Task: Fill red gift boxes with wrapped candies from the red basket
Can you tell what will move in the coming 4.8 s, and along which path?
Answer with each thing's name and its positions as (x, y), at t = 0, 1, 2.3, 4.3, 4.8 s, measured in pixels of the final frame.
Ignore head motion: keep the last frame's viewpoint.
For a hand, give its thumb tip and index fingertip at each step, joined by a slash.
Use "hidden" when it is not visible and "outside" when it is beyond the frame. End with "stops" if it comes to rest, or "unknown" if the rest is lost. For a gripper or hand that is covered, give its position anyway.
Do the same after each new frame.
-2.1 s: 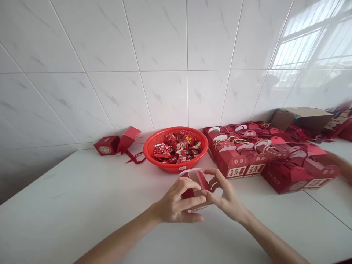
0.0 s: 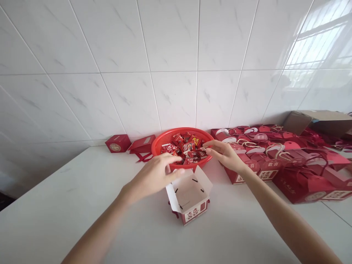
bunch of red and white wrapped candies: hidden (196, 145) (200, 139) (208, 133) (208, 133)
left hand: (183, 169)/(182, 161) (188, 159)/(191, 147) (187, 158)/(192, 156) (184, 161)/(187, 158) (202, 162)/(204, 151)
right hand: (205, 149)/(202, 148) (194, 146)/(192, 146) (200, 131)/(203, 132) (204, 132)/(209, 131) (205, 132)/(209, 131)

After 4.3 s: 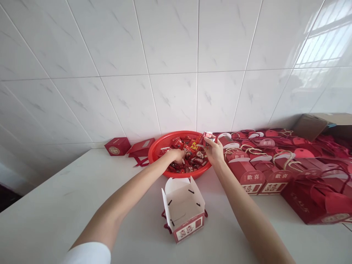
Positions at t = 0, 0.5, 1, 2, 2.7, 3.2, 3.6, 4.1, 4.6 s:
bunch of red and white wrapped candies: (208, 139) (208, 138) (207, 138) (207, 138) (194, 147) (190, 153) (195, 152) stops
left hand: (183, 167)/(186, 163) (202, 170)/(205, 157) (201, 169)/(207, 158) (173, 160)/(176, 155) (184, 153)/(185, 148) (181, 154)/(185, 145) (184, 157)/(186, 153) (182, 156)/(186, 156) (184, 156)/(187, 153)
right hand: (203, 137)/(209, 136) (204, 137)/(209, 136) (203, 138)/(209, 137) (204, 138)/(209, 136) (192, 148)/(195, 145) (186, 155)/(191, 151) (190, 152)/(196, 149) (190, 153)/(194, 149) (189, 152)/(192, 147)

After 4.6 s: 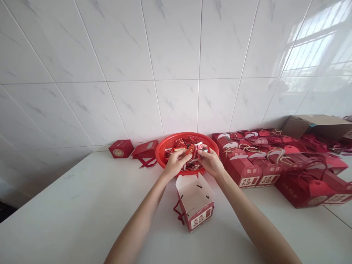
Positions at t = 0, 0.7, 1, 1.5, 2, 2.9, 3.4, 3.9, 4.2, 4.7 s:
bunch of red and white wrapped candies: (201, 148) (200, 149) (201, 148) (200, 147) (200, 147) (200, 148) (199, 149) (202, 146) (220, 138) (225, 134)
red-orange wrapped candy: (191, 150) (191, 150) (190, 150) (190, 149) (189, 150) (190, 150) (188, 151) (192, 149) (211, 138) (217, 133)
left hand: (193, 154)/(194, 152) (192, 154)/(194, 155) (192, 153)/(194, 154) (192, 153)/(195, 153) (192, 154)/(195, 155) (192, 154)/(192, 160) (194, 156)/(194, 152) (189, 154)/(189, 148) (188, 154)/(189, 151) (197, 158)/(199, 159)
right hand: (198, 150)/(199, 146) (197, 150)/(199, 146) (197, 149)/(200, 147) (197, 150)/(200, 147) (197, 150)/(200, 147) (197, 149)/(199, 146) (196, 149)/(198, 146) (200, 147)/(202, 145) (216, 137)/(220, 138) (225, 131)/(229, 132)

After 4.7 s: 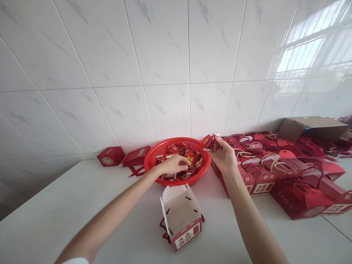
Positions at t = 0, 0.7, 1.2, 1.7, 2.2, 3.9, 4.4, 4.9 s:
bunch of red and white wrapped candies: (214, 142) (215, 139) (223, 137) (219, 139) (221, 140) (195, 153) (198, 150) (199, 148)
red-orange wrapped candy: (206, 141) (207, 139) (214, 138) (210, 142) (210, 145) hidden hidden hidden
left hand: (187, 168)/(190, 168) (193, 177)/(198, 171) (184, 169)/(186, 168) (189, 173)/(187, 170) (193, 174)/(193, 166) unknown
right hand: (215, 139)/(218, 139) (215, 136)/(219, 137) (224, 134)/(228, 136) (219, 135)/(222, 137) (217, 139)/(219, 139) (191, 151)/(194, 151) (194, 148)/(196, 149) (197, 145)/(199, 144)

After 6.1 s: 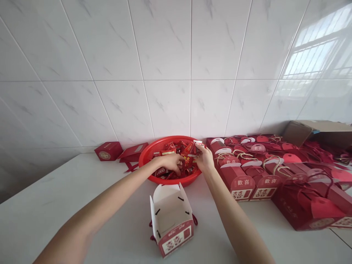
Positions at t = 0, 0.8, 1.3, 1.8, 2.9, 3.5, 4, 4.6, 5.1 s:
left hand: (180, 176)/(181, 170) (177, 150)/(175, 147) (170, 151)/(177, 146) (178, 171)/(184, 168) (182, 169)/(187, 167) (181, 156)/(183, 156) (182, 153)/(184, 155) (187, 176)/(192, 172) (183, 163)/(181, 162)

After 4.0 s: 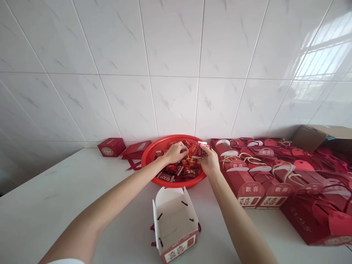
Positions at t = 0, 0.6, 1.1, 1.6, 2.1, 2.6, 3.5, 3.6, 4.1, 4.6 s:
left hand: (186, 153)/(188, 155) (190, 177)/(195, 173) (187, 164)/(185, 162) (190, 148)/(185, 145) (189, 147)/(195, 145) (189, 146)/(195, 143) (191, 172)/(196, 167) (193, 178)/(198, 173) (191, 174)/(192, 174) (186, 156)/(191, 158)

